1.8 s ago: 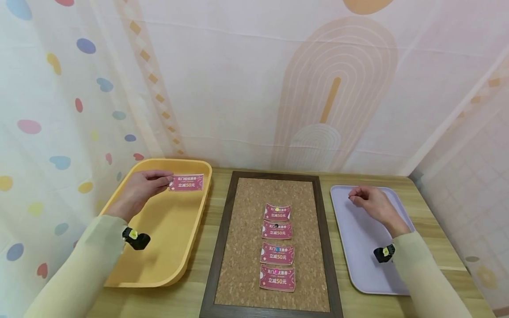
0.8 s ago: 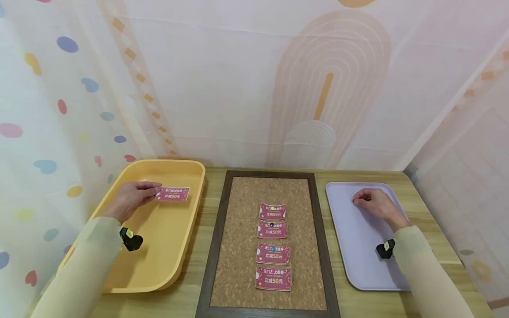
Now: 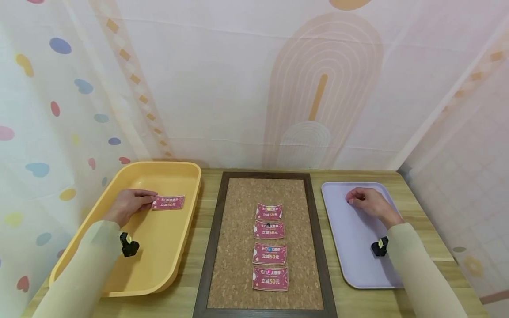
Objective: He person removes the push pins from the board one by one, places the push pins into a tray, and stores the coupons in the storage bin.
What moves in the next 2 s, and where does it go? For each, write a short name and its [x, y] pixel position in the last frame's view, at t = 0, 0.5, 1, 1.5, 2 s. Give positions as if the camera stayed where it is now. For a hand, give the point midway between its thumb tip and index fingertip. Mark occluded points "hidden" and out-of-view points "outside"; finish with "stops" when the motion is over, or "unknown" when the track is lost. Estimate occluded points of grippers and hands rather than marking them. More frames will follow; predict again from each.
left hand: [147, 196] [147, 188] [172, 179] [198, 187] unknown
right hand: [336, 200] [336, 192] [322, 190] [305, 195] unknown

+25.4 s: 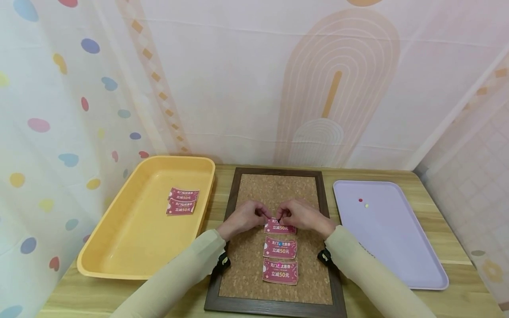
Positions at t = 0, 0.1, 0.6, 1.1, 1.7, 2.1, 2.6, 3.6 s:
black push pin: [279, 220] [279, 220] [279, 220] [280, 219] [280, 219] [283, 215] [293, 205] hidden
right hand: [268, 220] [268, 220] [269, 220] [268, 219] [269, 218] [272, 213] [281, 204] unknown

